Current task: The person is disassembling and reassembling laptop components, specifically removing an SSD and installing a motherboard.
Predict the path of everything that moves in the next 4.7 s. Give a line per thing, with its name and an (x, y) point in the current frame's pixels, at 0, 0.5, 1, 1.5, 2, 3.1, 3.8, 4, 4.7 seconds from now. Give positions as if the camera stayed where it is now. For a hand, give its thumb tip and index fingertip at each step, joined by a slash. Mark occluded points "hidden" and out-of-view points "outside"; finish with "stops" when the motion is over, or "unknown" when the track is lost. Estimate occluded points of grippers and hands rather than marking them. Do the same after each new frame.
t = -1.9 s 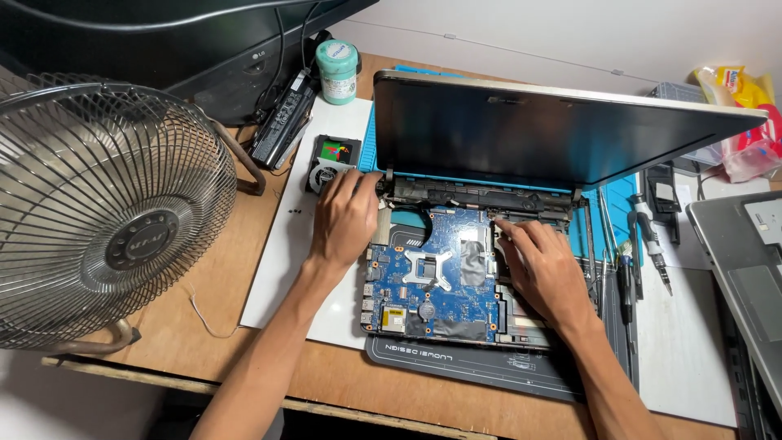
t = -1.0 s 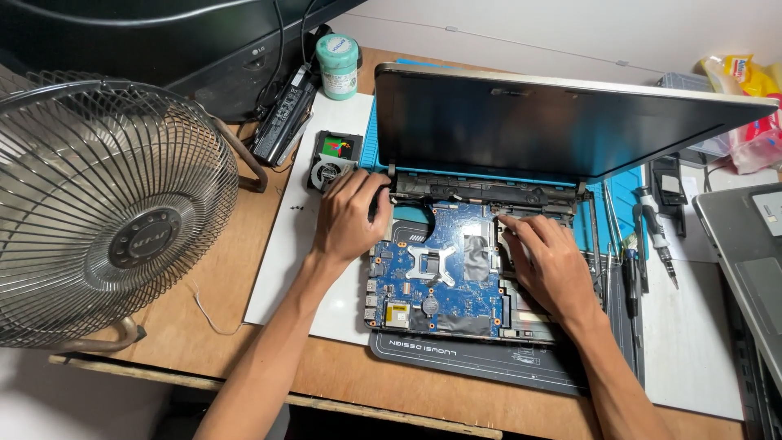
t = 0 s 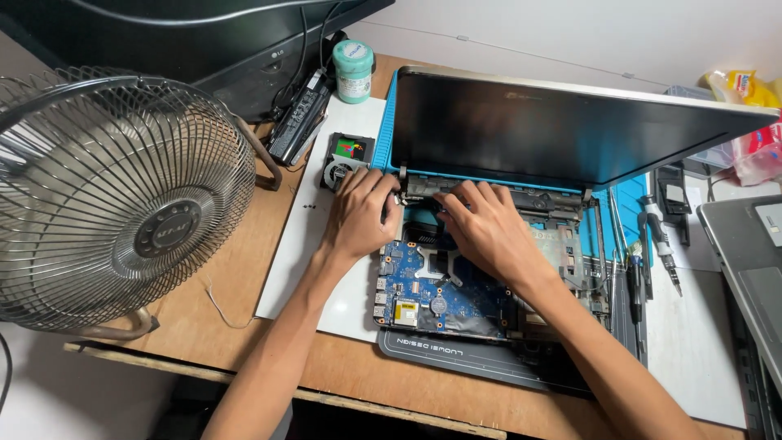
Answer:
right hand: (446, 217)/(442, 204) (430, 202)/(438, 200) (448, 191)/(440, 193) (454, 193)/(435, 201) (446, 195)/(432, 206) (451, 202)/(424, 200) stops

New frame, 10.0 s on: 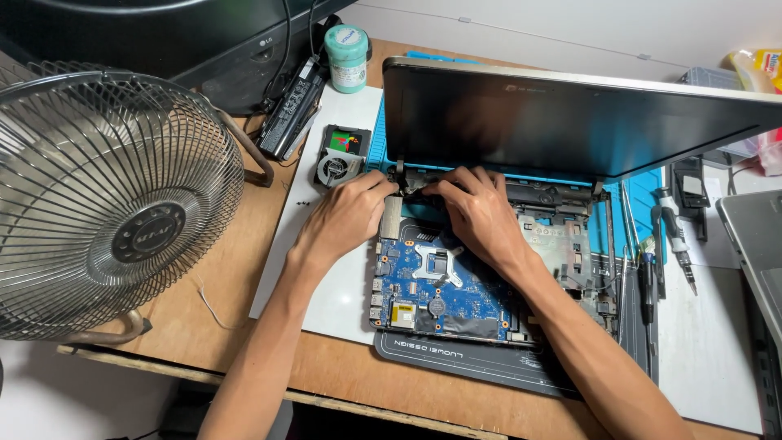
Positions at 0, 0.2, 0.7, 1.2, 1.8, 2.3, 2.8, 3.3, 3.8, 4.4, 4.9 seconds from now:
left hand: (381, 190)/(395, 196) (381, 193)/(394, 199) (384, 196)/(403, 199) (387, 195)/(410, 194) (386, 195)/(397, 202) (387, 189)/(395, 205) (388, 196)/(402, 202) (387, 197)/(399, 200) (406, 200)/(410, 191) (408, 194)/(409, 194) (394, 181)/(403, 183)
right hand: (451, 196)/(431, 194) (450, 196)/(430, 193) (449, 199)/(428, 197) (448, 200)/(429, 202) (446, 207)/(433, 206) (443, 220)/(430, 212) (443, 218)/(431, 209) (450, 196)/(439, 189) (452, 194)/(444, 176) (492, 177)/(473, 178) (475, 175)/(467, 168)

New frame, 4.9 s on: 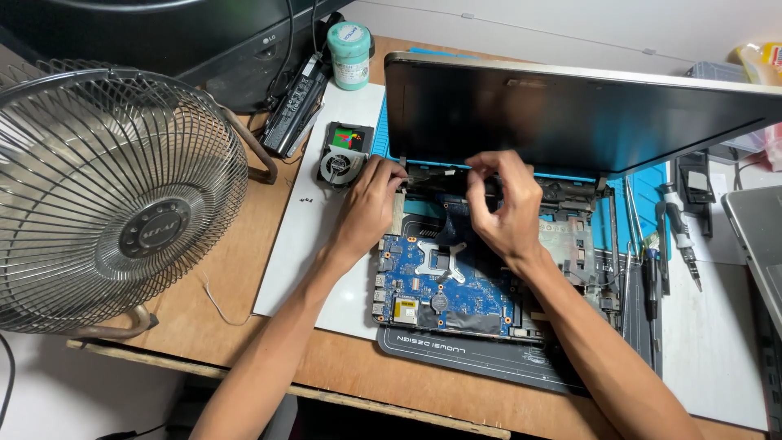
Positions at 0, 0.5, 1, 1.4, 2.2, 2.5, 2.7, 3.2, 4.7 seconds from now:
left hand: (395, 178)/(404, 180) (402, 190)/(418, 188) (398, 186)/(413, 197) (400, 189)/(413, 203) (399, 191)/(424, 200) stops
right hand: (476, 171)/(468, 164) (441, 185)/(436, 177) (444, 190)/(441, 187) (453, 195)/(445, 195) (471, 200)/(466, 188) (470, 198)/(464, 192) (474, 199)/(466, 195) (470, 198)/(472, 198) (470, 201)/(462, 197)

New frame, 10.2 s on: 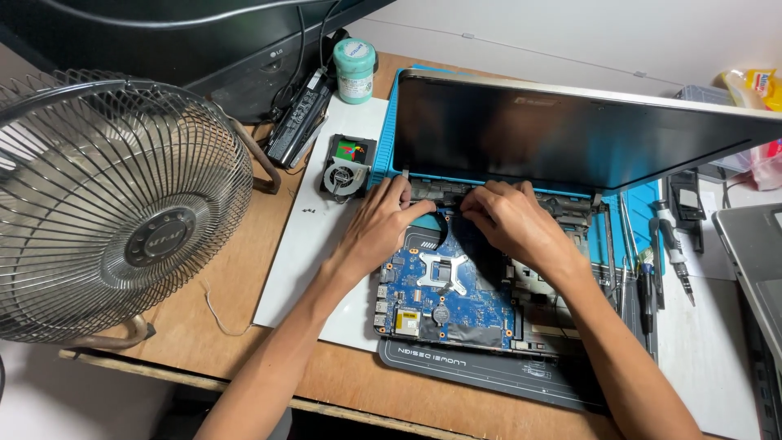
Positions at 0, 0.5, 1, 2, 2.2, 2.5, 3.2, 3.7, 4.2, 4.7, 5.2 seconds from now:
black laptop cable with connector: (440, 205) (441, 206) (440, 206) (436, 206) (433, 205) (429, 203) (428, 204) stops
left hand: (404, 208)/(424, 214) (406, 208)/(425, 214) (407, 208)/(425, 214) (399, 205)/(423, 200) (396, 205)/(421, 198) (396, 189)/(409, 188) (386, 199)/(398, 209) (405, 198)/(399, 203) (405, 197)/(405, 201) (390, 203)/(403, 207) (389, 207)/(403, 207)
right hand: (469, 220)/(471, 212) (469, 222)/(469, 212) (467, 214)/(470, 212) (461, 219)/(460, 187) (457, 212)/(455, 195) (462, 202)/(460, 192) (460, 217)/(466, 206) (452, 213)/(454, 203) (448, 212)/(446, 202) stops

